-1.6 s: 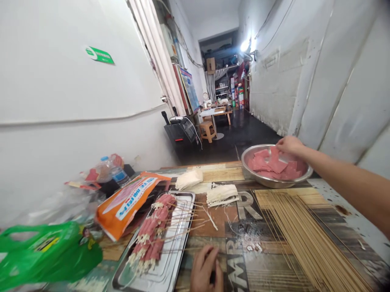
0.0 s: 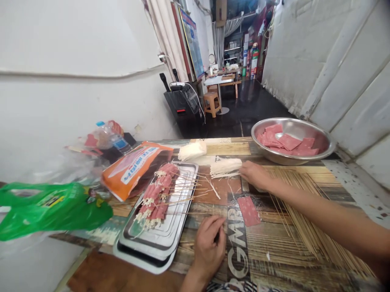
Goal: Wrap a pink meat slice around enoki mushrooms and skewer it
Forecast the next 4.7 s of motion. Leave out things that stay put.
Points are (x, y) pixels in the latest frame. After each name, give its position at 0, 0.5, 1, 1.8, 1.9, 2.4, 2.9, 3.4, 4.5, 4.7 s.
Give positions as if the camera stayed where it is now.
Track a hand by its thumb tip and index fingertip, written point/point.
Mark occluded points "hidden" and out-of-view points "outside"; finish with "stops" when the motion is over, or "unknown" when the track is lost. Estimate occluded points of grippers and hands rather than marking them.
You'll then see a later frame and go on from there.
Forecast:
small bunch of enoki mushrooms: hidden hidden hidden hidden hidden (228, 170) (230, 168) (233, 170) (245, 182) (251, 183)
left hand: (219, 227)/(227, 221) (220, 227)/(227, 221) (221, 229)/(229, 223) (222, 230)/(231, 225) (222, 229)/(231, 225) (223, 230)/(233, 225) (224, 229)/(233, 223) (225, 229)/(234, 224) (246, 189)/(247, 177) (258, 188)/(256, 197)
right hand: (241, 174)/(244, 177) (240, 170)/(242, 168) (238, 168)/(240, 166) (234, 164)/(236, 165) (235, 164)/(237, 164) (236, 163)/(237, 165) (238, 162)/(238, 163) (238, 173)/(241, 172) (257, 178)/(254, 180) (262, 180)/(260, 183)

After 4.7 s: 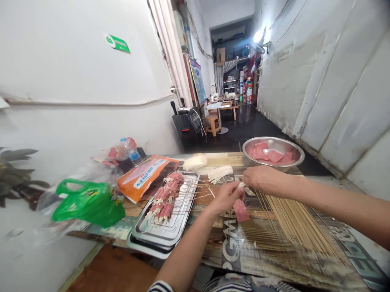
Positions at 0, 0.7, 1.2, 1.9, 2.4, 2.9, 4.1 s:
small bunch of enoki mushrooms: (241, 185) (242, 184) (243, 183) (237, 209) (240, 213) (240, 215) hidden
left hand: (246, 188)/(245, 196) (245, 186)/(242, 196) (242, 187)/(247, 184) (238, 209)/(239, 205) (241, 218)/(243, 218) (241, 221)/(240, 222) (240, 216)/(244, 216)
right hand: (250, 183)/(249, 186) (246, 185)/(250, 189) (242, 185)/(245, 190) (240, 208)/(242, 212) (245, 218)/(240, 217) (243, 222)/(244, 220) (245, 221)/(239, 218)

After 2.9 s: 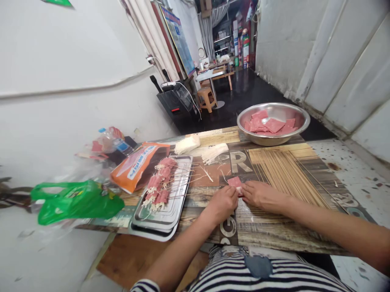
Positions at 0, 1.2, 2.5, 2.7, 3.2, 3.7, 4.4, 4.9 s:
left hand: (239, 197)/(239, 197) (239, 192)/(242, 192) (234, 192)/(236, 196) (235, 191)/(235, 191) (235, 190)/(234, 196) (233, 193)/(234, 190) (235, 189)/(233, 193) (235, 185)/(234, 191)
right hand: (242, 197)/(243, 195) (242, 198)/(237, 195) (236, 192)/(233, 192) (234, 191)/(238, 195) (234, 190)/(238, 191) unknown

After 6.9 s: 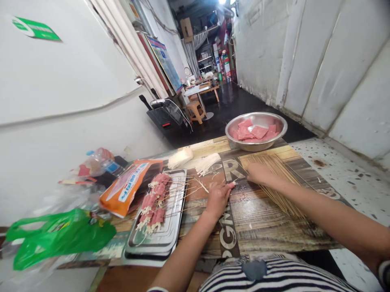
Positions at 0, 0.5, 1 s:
bamboo skewer: hidden (251, 164) (252, 203)
right hand: (247, 177)/(247, 173) (251, 164)/(252, 167) (260, 211)/(254, 212)

